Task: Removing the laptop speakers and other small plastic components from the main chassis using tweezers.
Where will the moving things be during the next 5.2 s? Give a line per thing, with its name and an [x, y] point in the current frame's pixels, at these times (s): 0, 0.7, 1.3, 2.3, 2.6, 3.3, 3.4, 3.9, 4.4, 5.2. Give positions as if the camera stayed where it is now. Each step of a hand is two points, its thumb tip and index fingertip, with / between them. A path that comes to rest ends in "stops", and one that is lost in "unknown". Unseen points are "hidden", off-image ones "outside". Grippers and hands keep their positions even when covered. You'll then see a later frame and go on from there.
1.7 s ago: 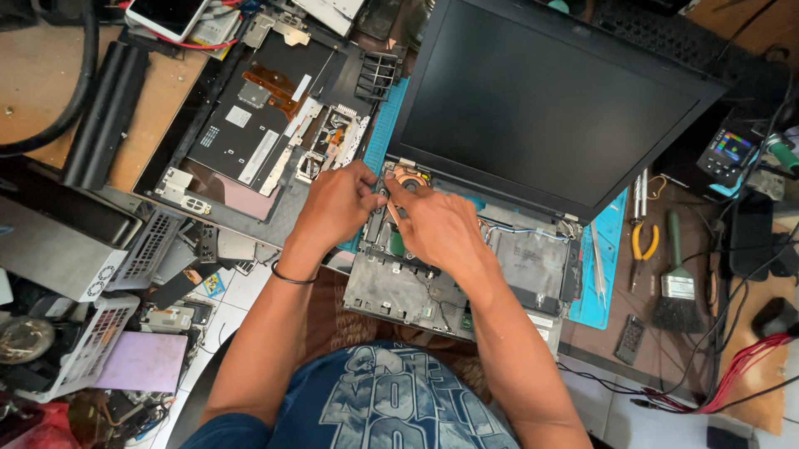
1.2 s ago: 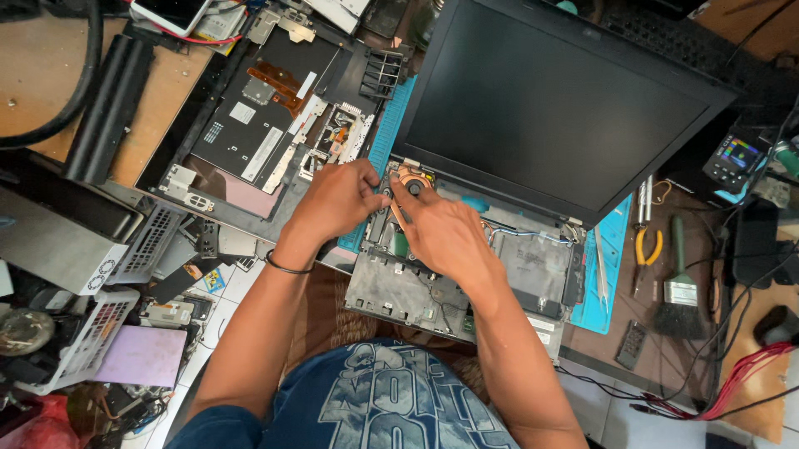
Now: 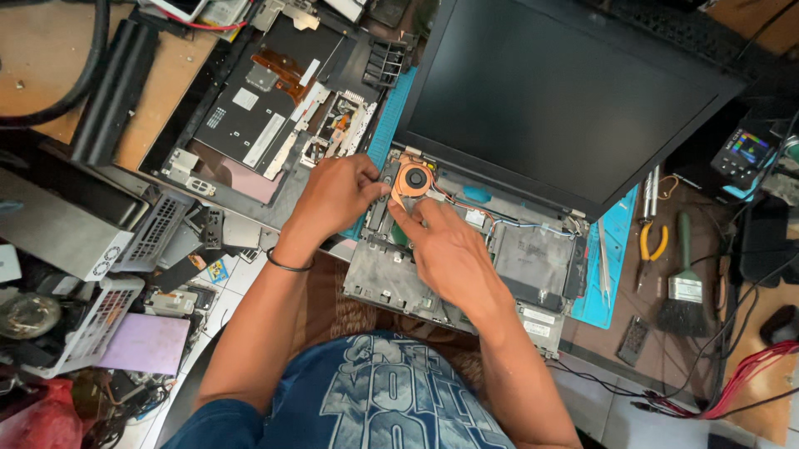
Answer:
left hand: [384, 200]/[378, 189] [386, 217]/[377, 187] [388, 222]/[380, 191] [366, 203]/[364, 190] [362, 204]/[361, 191] stops
right hand: [423, 251]/[392, 218] [451, 291]/[420, 262] [417, 189]/[405, 161] [407, 182]/[393, 174] [411, 227]/[396, 225] [399, 207]/[405, 205] [398, 209]/[403, 206] [391, 217]/[399, 212] [392, 210]/[399, 206] [404, 218]/[414, 222]

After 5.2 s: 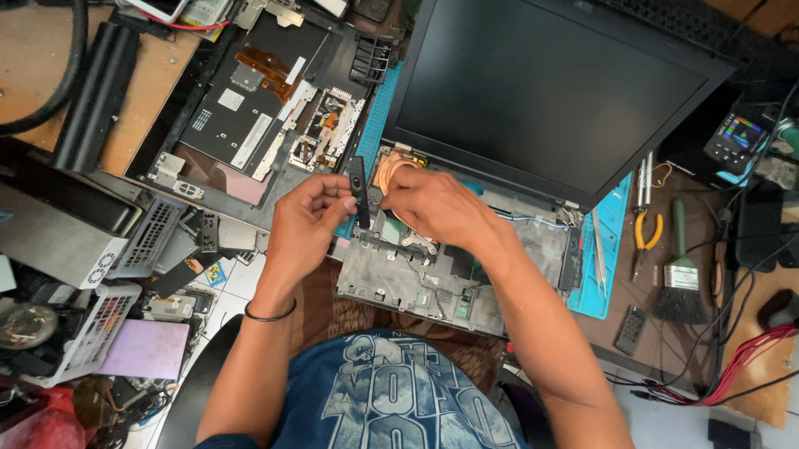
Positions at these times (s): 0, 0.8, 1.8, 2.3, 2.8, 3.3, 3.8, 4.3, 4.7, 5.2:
narrow black laptop speaker: [360, 191] [377, 201] [404, 277] stops
silver metal tweezers: [599, 252] hidden [604, 233] [644, 233] [478, 222] [431, 209] [423, 212] stops
left hand: [350, 206]/[349, 192] [368, 212]/[373, 198] [384, 246]/[391, 237] [357, 215]/[361, 205] [368, 223]/[376, 214] [363, 230]/[376, 216] [358, 230]/[374, 219] [359, 228]/[373, 219] [361, 233]/[375, 216] [363, 236]/[373, 217]
right hand: [395, 215]/[405, 219] [423, 221]/[399, 194] [604, 262]/[610, 258] [648, 272]/[649, 257] [451, 233]/[458, 226] [415, 217]/[410, 215] [406, 222]/[400, 219] [404, 220]/[398, 218] [408, 218]/[401, 216] [405, 222]/[396, 221]

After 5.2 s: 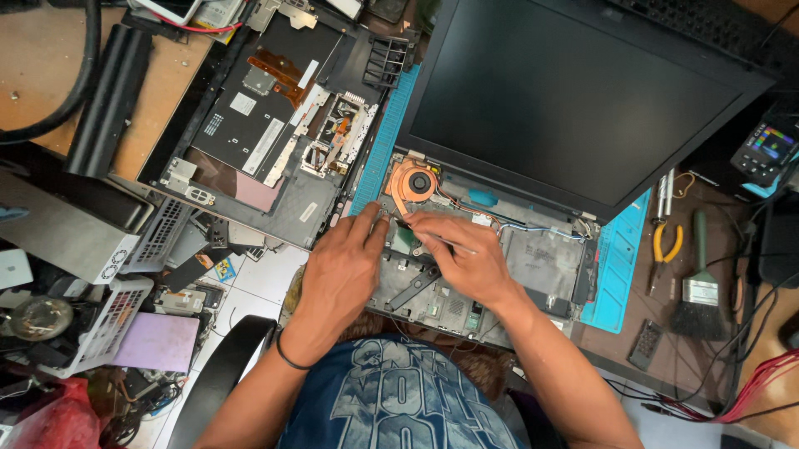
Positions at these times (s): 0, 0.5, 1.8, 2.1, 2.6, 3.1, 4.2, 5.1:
narrow black laptop speaker: [413, 288] [413, 288] [378, 238] [385, 219] [401, 200] [386, 199] stops
silver metal tweezers: [438, 237] [441, 263] [499, 232] hidden hidden hidden [512, 254] [512, 254]
left hand: [375, 248]/[386, 229] [376, 253]/[386, 229] [395, 252]/[380, 241] [394, 232]/[378, 222] [339, 216]/[342, 211] [346, 239]/[354, 227] [383, 245]/[378, 225] [381, 240]/[382, 225]
right hand: [418, 237]/[410, 236] [417, 257]/[405, 257] [501, 261]/[504, 245] [447, 233]/[441, 209] [419, 180]/[413, 169] [404, 180]/[398, 172] [397, 183]/[391, 172] [408, 191]/[393, 177]

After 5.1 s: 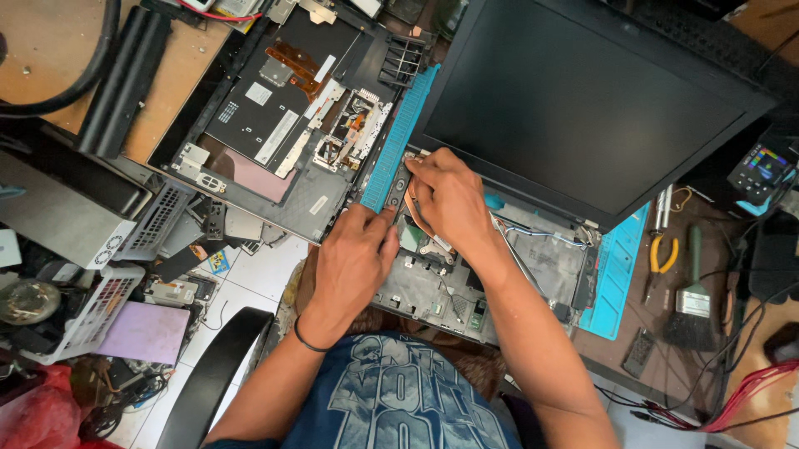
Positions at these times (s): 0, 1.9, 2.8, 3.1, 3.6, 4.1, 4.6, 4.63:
narrow black laptop speaker: [397, 191] [406, 207] stops
silver metal tweezers: [517, 257] [517, 257] [643, 256] [629, 269] [629, 294] stops
left hand: [393, 234]/[394, 220] [397, 257]/[400, 241] [424, 293]/[434, 284] [442, 296]/[465, 287] [379, 248]/[396, 242] [395, 257]/[405, 262] [405, 260]/[424, 250] [407, 263]/[424, 252]

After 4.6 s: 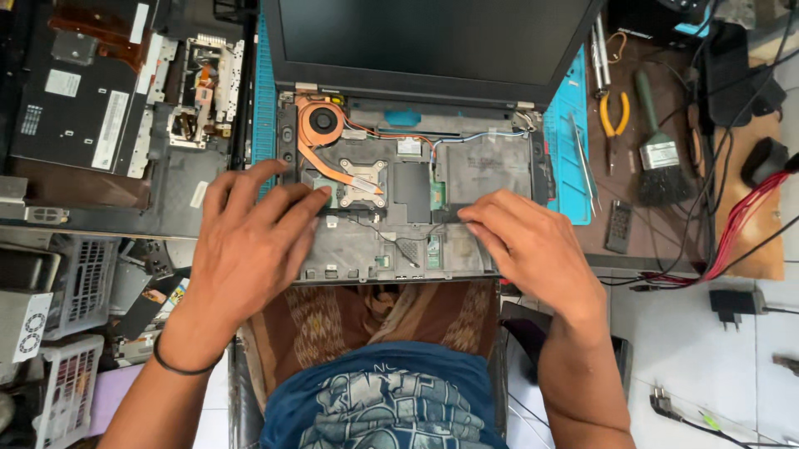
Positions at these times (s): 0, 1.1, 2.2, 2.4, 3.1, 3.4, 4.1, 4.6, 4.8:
silver metal tweezers: [583, 162] [583, 162] [583, 162] [583, 162] [583, 162] [583, 162] [583, 162] [598, 121] [550, 204]
left hand: [311, 222]/[325, 202] [410, 359]/[399, 364] [377, 259]/[380, 257] [379, 274]/[385, 259] [381, 265]/[383, 263] [381, 264]/[383, 260] [391, 269]/[390, 264] [389, 269]/[387, 263] [385, 270]/[385, 267]
right hand: [474, 232]/[466, 225] [430, 266]/[428, 265] [399, 268]/[401, 265] [396, 267]/[399, 266] [389, 264]/[383, 252] [392, 258]/[388, 255] [581, 179]/[587, 169] [598, 180]/[606, 181] [512, 232]/[512, 219]

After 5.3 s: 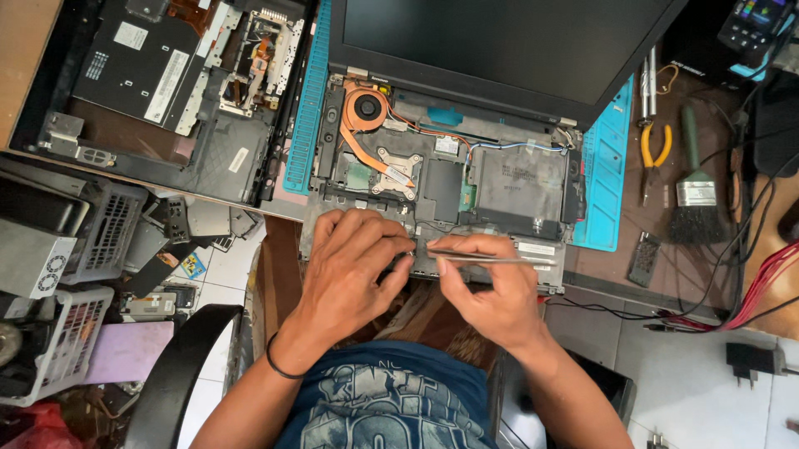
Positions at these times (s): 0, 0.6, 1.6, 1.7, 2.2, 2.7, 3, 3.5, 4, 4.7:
silver metal tweezers: [487, 258] [470, 258] [427, 269] [425, 275] [435, 250] [441, 243] [434, 241] [426, 233] [398, 212] hidden
left hand: [412, 259]/[414, 258] [408, 265]/[409, 263] [391, 255]/[403, 257] [393, 250]/[405, 260] [411, 243]/[411, 253] [393, 245]/[414, 257] [383, 245]/[404, 260] [399, 297]/[395, 270] [386, 277]/[390, 274] [287, 186]/[297, 172]
right hand: [440, 266]/[460, 253] [441, 261]/[458, 255] [442, 259]/[455, 260] [441, 261]/[456, 261] [438, 258]/[450, 255] [442, 256]/[452, 253] [433, 255]/[443, 248] [422, 249]/[435, 243] [408, 240]/[412, 231] [467, 204]/[453, 211]

